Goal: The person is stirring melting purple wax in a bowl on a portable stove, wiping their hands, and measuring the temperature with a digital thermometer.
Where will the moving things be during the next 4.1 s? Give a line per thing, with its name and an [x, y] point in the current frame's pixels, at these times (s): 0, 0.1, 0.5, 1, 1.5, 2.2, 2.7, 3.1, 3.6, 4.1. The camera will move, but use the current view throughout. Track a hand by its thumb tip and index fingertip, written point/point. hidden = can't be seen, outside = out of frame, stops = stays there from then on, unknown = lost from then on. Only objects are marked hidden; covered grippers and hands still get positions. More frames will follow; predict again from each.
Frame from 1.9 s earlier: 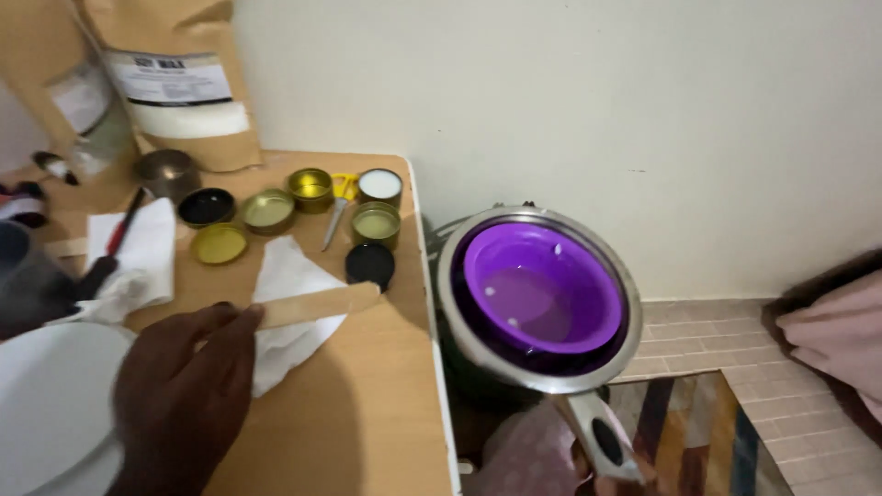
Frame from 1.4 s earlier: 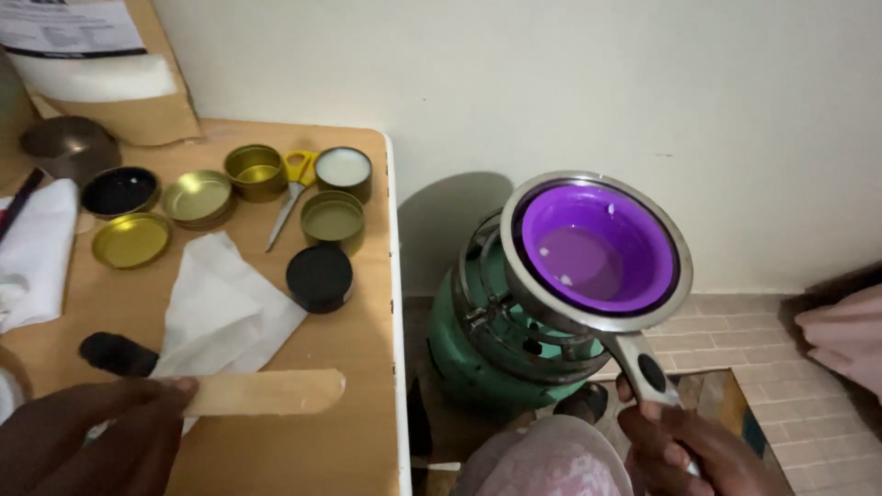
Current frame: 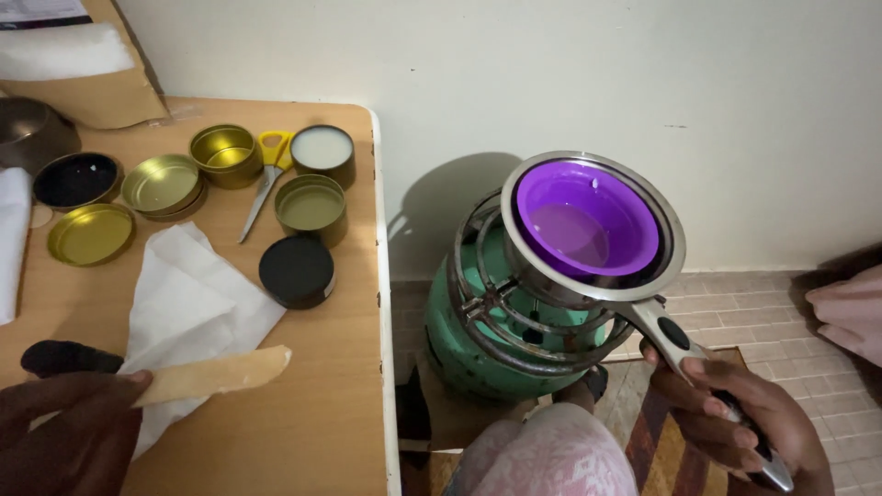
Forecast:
wooden stirring stick: [193, 379] [189, 377] [191, 371] [188, 368] [189, 368] [218, 493] outside outside stops
small crumpled white tissue: outside outside outside outside outside outside outside outside outside [11, 409]
left hand: [123, 378]/[145, 369] [121, 378]/[141, 367] [122, 392]/[126, 383] [108, 371]/[140, 369] [111, 387]/[129, 371] outside outside outside outside outside
right hand: [686, 360]/[652, 359] [693, 358]/[654, 358] [702, 358]/[647, 351] [710, 346]/[637, 338] [708, 359]/[637, 362] [198, 460]/[182, 439] [200, 390]/[156, 395] [307, 347]/[283, 312] [303, 357]/[286, 322] [180, 468]/[204, 389]

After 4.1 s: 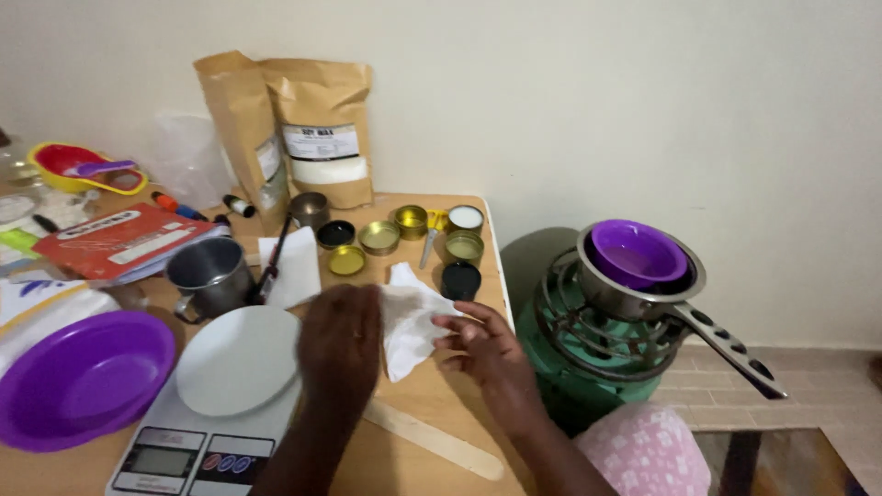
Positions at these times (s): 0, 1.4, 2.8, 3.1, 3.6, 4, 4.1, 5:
small crumpled white tissue: [397, 303] [476, 327] [504, 447] [489, 394] [516, 347] [491, 332] [482, 336] [483, 368]
left hand: [374, 293]/[371, 294] [472, 416]/[473, 409] [493, 486]/[484, 461] [490, 468]/[469, 450] [409, 320]/[461, 359] [382, 306]/[469, 292] [384, 307]/[473, 295] [495, 387]/[518, 436]
right hand: [468, 327]/[461, 308] [498, 331]/[514, 338] [482, 417]/[475, 413] [491, 355]/[499, 392] [544, 314]/[537, 318] [486, 334]/[490, 323] [482, 337]/[480, 321] [491, 338]/[476, 343]

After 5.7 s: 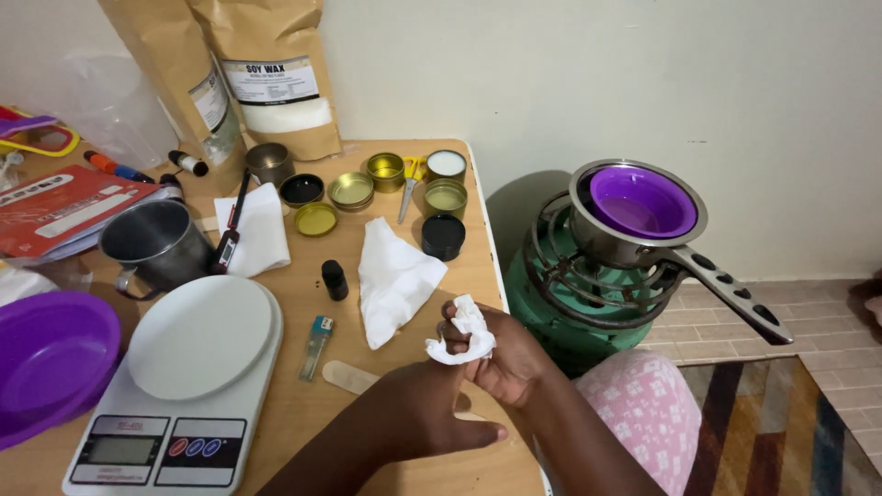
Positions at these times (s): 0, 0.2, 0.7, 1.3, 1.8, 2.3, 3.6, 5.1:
small crumpled white tissue: [467, 332] [482, 327] [492, 316] [457, 323] [480, 320] [457, 309] [444, 340] [429, 332]
left hand: [504, 435]/[492, 378] [499, 444]/[485, 375] [359, 282]/[449, 256] [368, 287]/[419, 259] [441, 323]/[447, 286] [520, 405]/[475, 300] [454, 341]/[452, 319] [420, 332]/[397, 325]
right hand: [459, 311]/[453, 314] [471, 309]/[464, 309] [488, 298]/[476, 298] [460, 318]/[444, 291] [494, 300]/[462, 330] [449, 313]/[450, 322] [460, 307]/[464, 316] [441, 337]/[434, 328]

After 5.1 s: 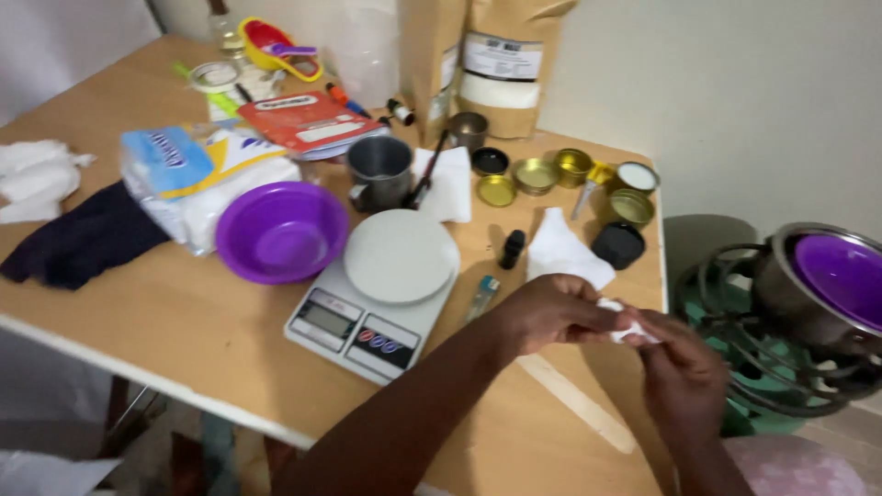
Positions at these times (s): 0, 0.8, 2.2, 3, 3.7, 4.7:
small crumpled white tissue: [624, 324] [217, 184] hidden hidden hidden hidden
left hand: [624, 320]/[591, 307] [217, 176]/[187, 210] [620, 270]/[625, 252] [636, 383]/[639, 388] [606, 319]/[611, 324] [559, 293]/[574, 246]
right hand: [631, 334]/[628, 323] [477, 437]/[469, 396] [620, 381]/[606, 364] [698, 378]/[684, 324] [668, 382]/[638, 377] [656, 377]/[640, 347]

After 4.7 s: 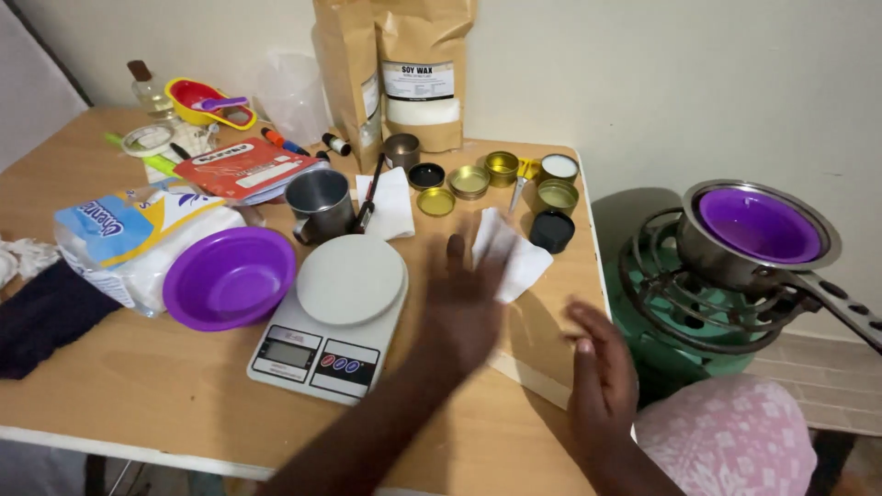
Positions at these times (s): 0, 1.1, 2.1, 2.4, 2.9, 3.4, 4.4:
white paper napkin: [513, 256] [508, 248] [507, 289] [525, 308] [550, 283] [526, 296] [544, 356]
left hand: [496, 290]/[499, 245] [550, 323]/[549, 306] [544, 313]/[536, 231] [539, 295]/[535, 235] [548, 302]/[553, 279] [557, 335]/[517, 239] [563, 395]/[584, 322]
right hand: [584, 346]/[568, 323] [501, 286]/[513, 293] [535, 329]/[532, 333] [539, 319]/[535, 342] [560, 304]/[547, 282] [545, 309]/[526, 318] [531, 326]/[529, 344]

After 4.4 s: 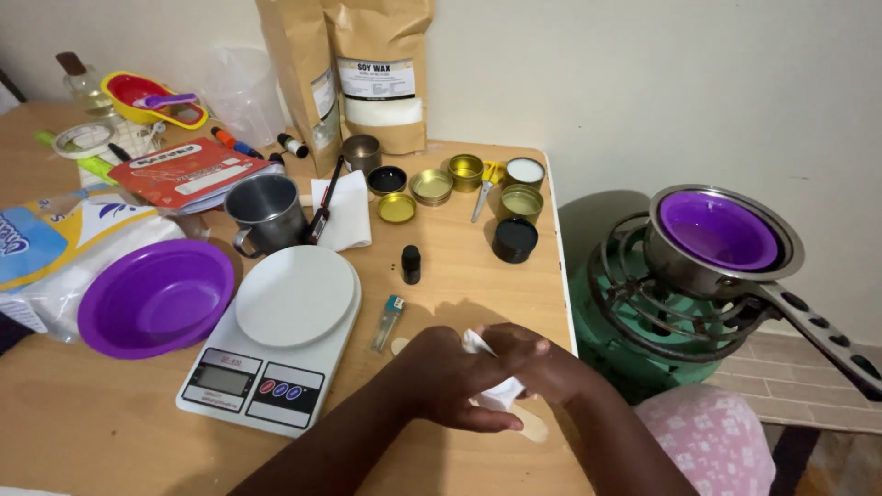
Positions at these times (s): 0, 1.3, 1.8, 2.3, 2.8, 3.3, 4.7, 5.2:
wooden stirring stick: [525, 422] [525, 422] [525, 422] [525, 422] [525, 422] [525, 422] [500, 339] [490, 345]
white paper napkin: [493, 378] [501, 320] [520, 318] [529, 341] [481, 294] [583, 367] [368, 269] [368, 269]
left hand: [510, 421]/[533, 342] [526, 402]/[561, 396] [547, 407]/[584, 380] [535, 366]/[533, 369] [472, 313]/[479, 318] [577, 430]/[560, 414] [476, 293]/[468, 291] [454, 277]/[448, 292]
right hand: [480, 345]/[479, 364] [477, 355]/[480, 358] [497, 348]/[502, 352] [472, 360]/[482, 370] [478, 353]/[486, 362] [500, 324]/[487, 334] [495, 336]/[505, 337] [482, 345]/[491, 345]

